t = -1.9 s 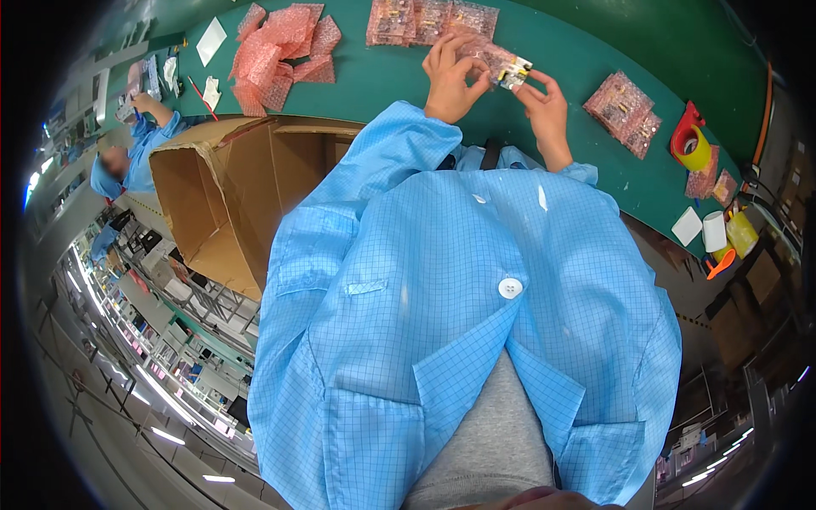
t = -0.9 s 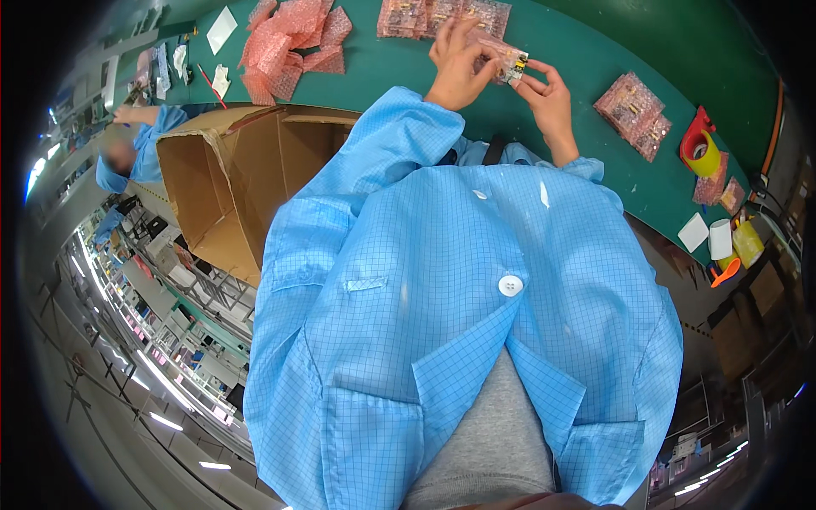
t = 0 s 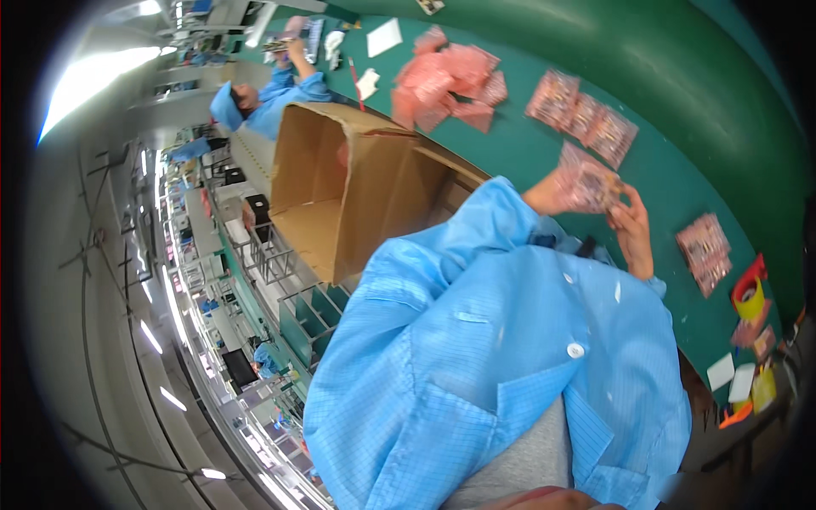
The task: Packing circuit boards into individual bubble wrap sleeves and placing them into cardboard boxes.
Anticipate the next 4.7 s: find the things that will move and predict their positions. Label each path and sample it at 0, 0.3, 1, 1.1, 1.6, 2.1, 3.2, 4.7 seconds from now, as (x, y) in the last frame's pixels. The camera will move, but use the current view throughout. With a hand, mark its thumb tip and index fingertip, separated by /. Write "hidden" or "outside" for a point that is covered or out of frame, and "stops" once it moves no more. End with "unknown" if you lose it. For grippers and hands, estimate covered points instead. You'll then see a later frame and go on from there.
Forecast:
circuit board in pink bubble sleeve: (588, 181) (580, 176) (598, 151) (598, 148) (580, 138) (544, 139) (566, 152) (581, 125)
left hand: (591, 187)/(606, 177) (592, 188)/(604, 172) (611, 165)/(620, 167) (613, 165)/(624, 169) (596, 153)/(607, 161) (574, 154)/(574, 155) (557, 145)/(551, 143) (565, 113)/(533, 91)
right hand: (613, 208)/(614, 183) (605, 202)/(610, 175) (613, 178)/(627, 163) (614, 178)/(628, 163) (598, 162)/(607, 148) (565, 138)/(565, 145) (581, 145)/(588, 147) (593, 118)/(607, 119)

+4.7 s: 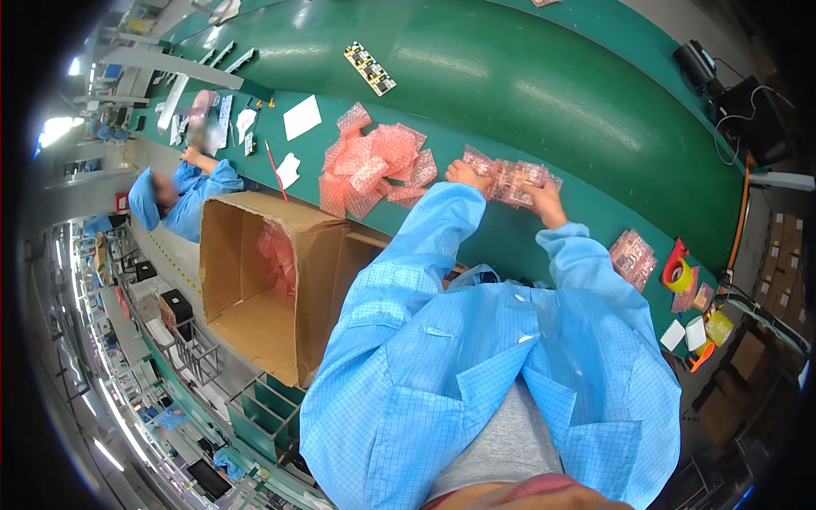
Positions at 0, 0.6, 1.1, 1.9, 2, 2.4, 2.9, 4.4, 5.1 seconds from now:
batch of bubble-wrapped circuit boards: (507, 176) (506, 180) (497, 188) (489, 176) (479, 183) stops
long circuit board panel: (370, 68) (370, 68) (370, 68) (370, 68) (370, 68) (387, 66) (393, 60) (389, 55) (403, 76)
small bunch of bubble-wrapped circuit boards: outside outside outside outside outside outside outside outside (581, 206)
left hand: (493, 178)/(462, 162) (492, 184)/(473, 167) (493, 190)/(467, 169) (486, 176)/(448, 161) (473, 165)/(439, 154) (416, 95)/(380, 96) (421, 94)/(388, 91) (425, 91)/(395, 88) (424, 91)/(383, 91)
right hand: (524, 181)/(534, 178) (534, 192)/(544, 184) (503, 194)/(507, 182) (549, 141)/(552, 142) (551, 116)/(553, 117) (514, 33)/(528, 23) outside/(564, 3) outside (589, 223)/(594, 214)

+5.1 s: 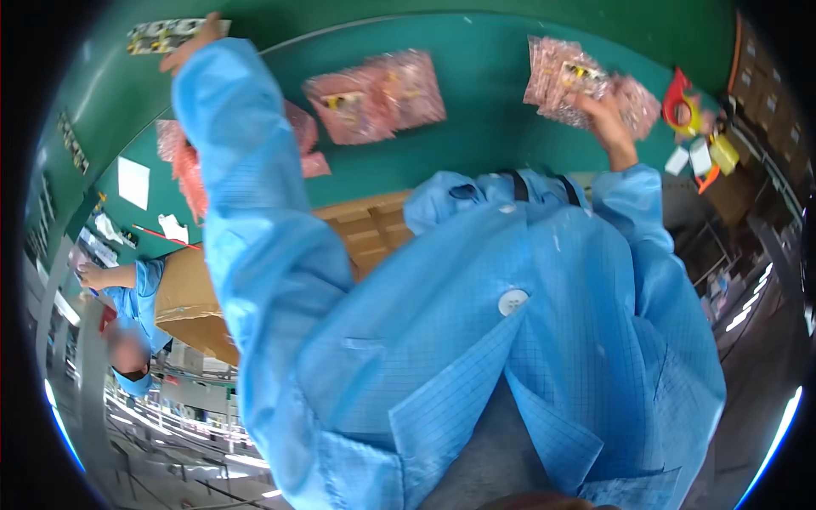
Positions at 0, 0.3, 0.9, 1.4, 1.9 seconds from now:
long circuit board panel: (176, 36) (206, 17) (281, 17) hidden hidden
small bunch of bubble-wrapped circuit boards: (566, 82) (580, 113) (567, 96) (561, 65) (599, 76)
left hand: (222, 15)/(175, 65) (240, 1)/(195, 24) (585, 115)/(559, 86) (584, 81)/(540, 61) (612, 86)/(574, 58)
right hand: (575, 89)/(573, 64) (575, 126)/(579, 103) (547, 111)/(581, 78) (567, 95)/(580, 69) (621, 107)/(634, 81)

